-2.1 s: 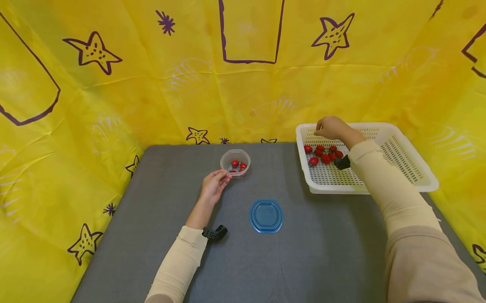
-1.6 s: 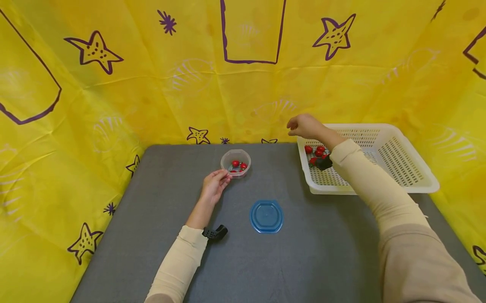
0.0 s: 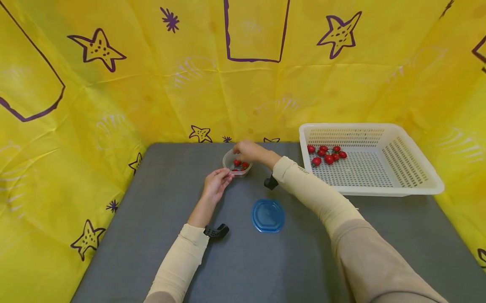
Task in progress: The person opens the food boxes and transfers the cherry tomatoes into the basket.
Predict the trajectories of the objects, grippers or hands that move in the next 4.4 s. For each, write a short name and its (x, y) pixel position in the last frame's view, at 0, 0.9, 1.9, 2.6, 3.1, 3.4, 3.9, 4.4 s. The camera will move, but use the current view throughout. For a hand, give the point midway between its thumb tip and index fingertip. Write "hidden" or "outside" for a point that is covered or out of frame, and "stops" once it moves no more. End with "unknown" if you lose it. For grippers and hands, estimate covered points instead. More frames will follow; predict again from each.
red cherry tomato: (238, 162) hidden hidden hidden (234, 162) (233, 159) (241, 144) (263, 132)
right hand: (231, 157) (232, 166) (232, 166) (232, 166) (232, 166) (230, 164) (236, 146) (260, 133)

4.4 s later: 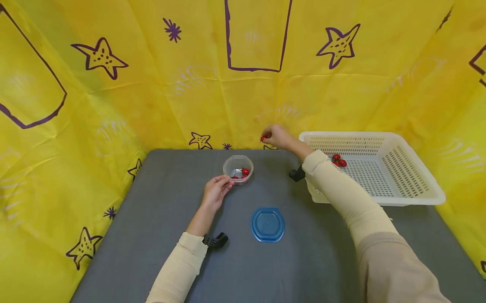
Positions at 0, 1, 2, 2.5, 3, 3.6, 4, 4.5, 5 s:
red cherry tomato: (263, 139) (320, 133) (344, 147) (346, 158) stops
right hand: (260, 140) (320, 133) (344, 147) (347, 157) (345, 152) (317, 138) (299, 141) (280, 142) (255, 151)

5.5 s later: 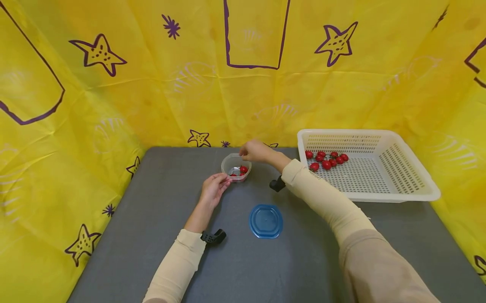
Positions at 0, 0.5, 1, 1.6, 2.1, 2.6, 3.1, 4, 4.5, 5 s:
red cherry tomato: (233, 176) (233, 176) hidden hidden (230, 172) (233, 166) (252, 149) (306, 130) (326, 138) (336, 150)
right hand: (238, 158) (233, 165) (229, 175) (227, 175) (226, 174) (228, 168) (248, 150) (304, 130) (325, 139) (337, 151)

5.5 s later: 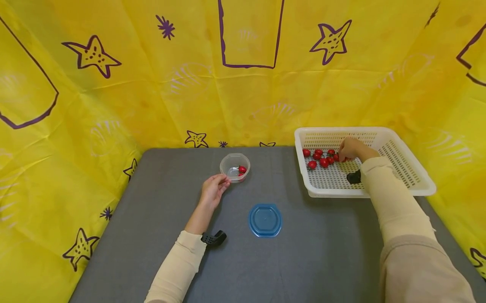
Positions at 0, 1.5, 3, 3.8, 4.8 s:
right hand: (341, 159) (339, 149) (266, 139) (243, 151) (232, 167)

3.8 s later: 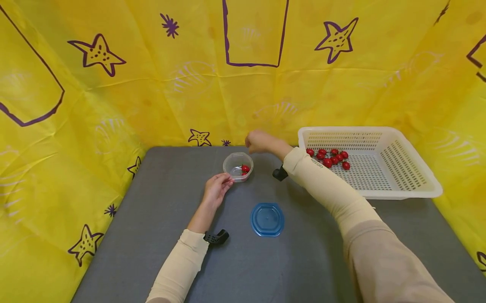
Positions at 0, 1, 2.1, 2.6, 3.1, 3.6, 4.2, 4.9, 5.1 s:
red cherry tomato: (245, 168) hidden hidden hidden hidden hidden (253, 145) (296, 127) (308, 126)
right hand: (246, 150) (235, 166) (232, 168) (233, 167) (232, 170) (234, 165) (251, 146) (295, 126) (307, 126)

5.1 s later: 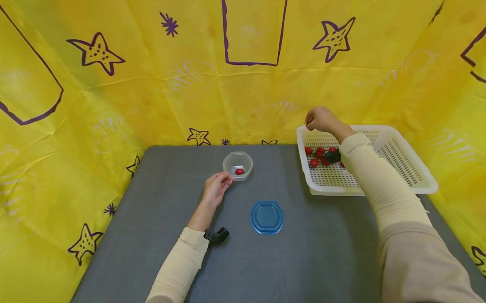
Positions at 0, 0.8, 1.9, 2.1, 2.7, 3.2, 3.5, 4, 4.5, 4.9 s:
red cherry tomato: (307, 125) (336, 138) (346, 154) stops
right hand: (306, 125) (335, 137) (347, 148) unknown

